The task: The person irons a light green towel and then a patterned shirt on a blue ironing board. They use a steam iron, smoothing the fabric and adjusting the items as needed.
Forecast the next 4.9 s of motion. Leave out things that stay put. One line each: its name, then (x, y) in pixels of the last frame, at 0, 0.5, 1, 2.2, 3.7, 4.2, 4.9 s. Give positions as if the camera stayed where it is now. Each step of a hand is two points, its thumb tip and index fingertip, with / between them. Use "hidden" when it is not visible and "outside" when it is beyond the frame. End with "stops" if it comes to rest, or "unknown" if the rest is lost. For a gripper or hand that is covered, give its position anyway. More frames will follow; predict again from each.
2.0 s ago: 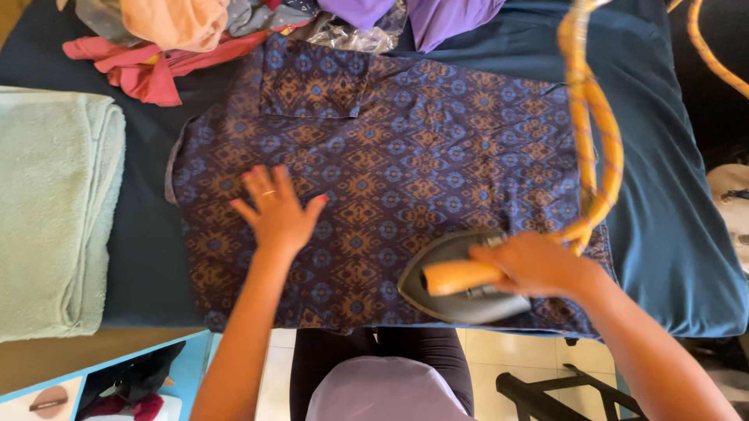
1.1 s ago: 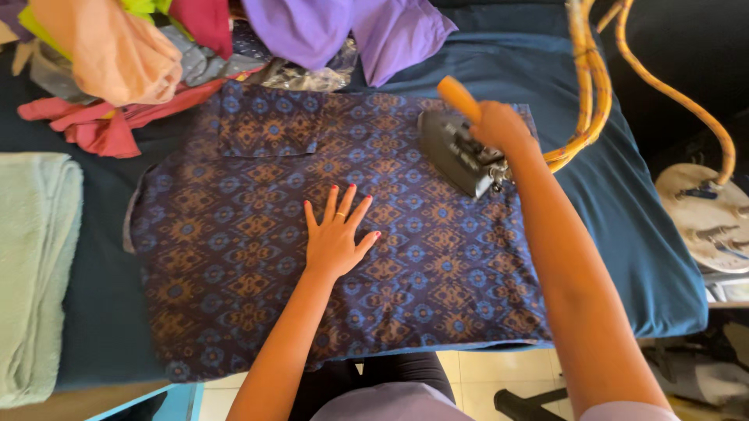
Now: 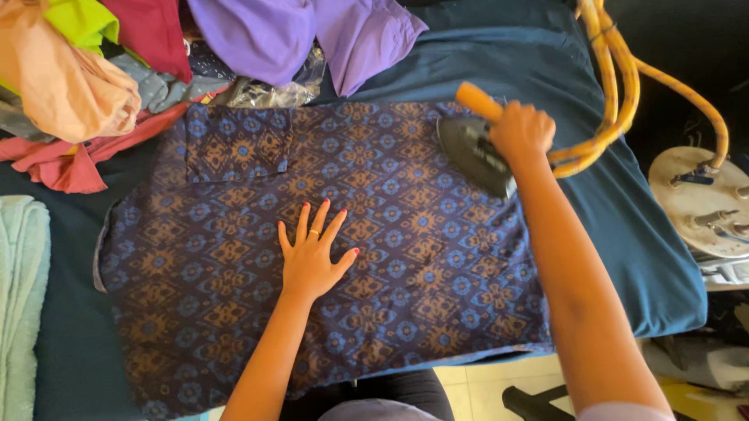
steam iron with orange handle: (480, 147) (490, 210) (461, 266) (391, 212) (344, 190) (314, 245) (249, 232)
left hand: (356, 252)/(343, 210) (355, 254)/(342, 215) (357, 247)/(334, 205) (345, 297)/(336, 253) (299, 278)/(265, 237) (250, 270)/(227, 237) (164, 273)/(124, 245)
right hand: (498, 122)/(510, 118) (508, 207)/(516, 195) (466, 262)/(487, 247) (391, 195)/(414, 182) (330, 163)/(352, 149) (309, 224)/(341, 209) (234, 216)/(265, 192)

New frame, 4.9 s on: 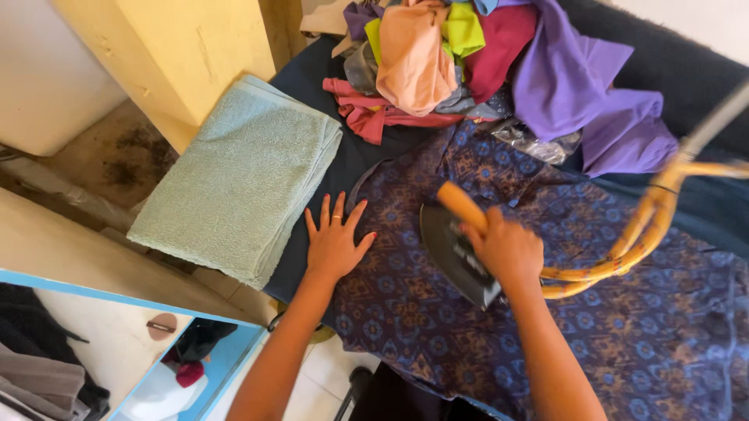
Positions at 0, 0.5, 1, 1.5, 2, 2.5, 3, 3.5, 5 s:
steam iron with orange handle: (461, 247) (431, 216) (435, 275) (418, 272) (464, 357) (557, 313) (576, 306) (608, 405) (673, 326)
left hand: (373, 236)/(364, 199) (368, 230)/(360, 200) (354, 223)/(356, 204) (353, 219)/(355, 200) (369, 240)/(375, 222) (364, 242)/(374, 220) (504, 292)/(501, 256) (508, 301)/(514, 268) (535, 300)/(532, 259)
right hand: (462, 228)/(494, 224) (430, 196)/(449, 180) (438, 266)/(438, 250) (420, 250)/(440, 239) (483, 354)/(474, 327) (584, 300)/(609, 300) (594, 298)/(601, 276) (640, 406)/(654, 398) (715, 317)/(729, 323)

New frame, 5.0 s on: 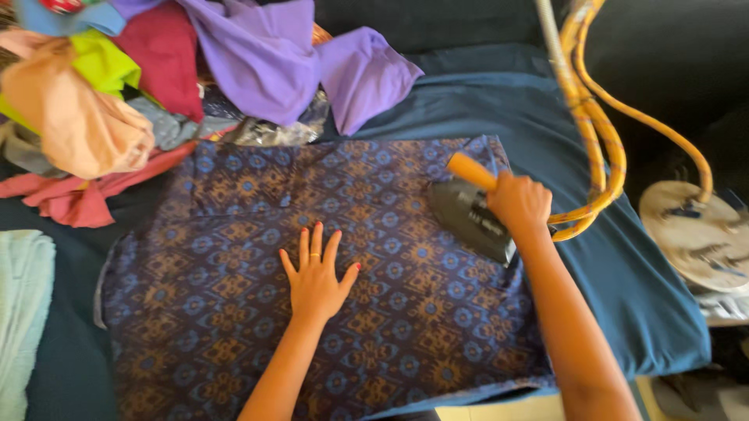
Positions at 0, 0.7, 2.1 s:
steam iron with orange handle: (475, 213) (487, 166) (422, 261)
left hand: (356, 266)/(335, 231) (357, 264)/(336, 231) (343, 250)/(330, 223)
right hand: (494, 188)/(505, 187) (500, 147)/(517, 139) (432, 250)/(431, 232)

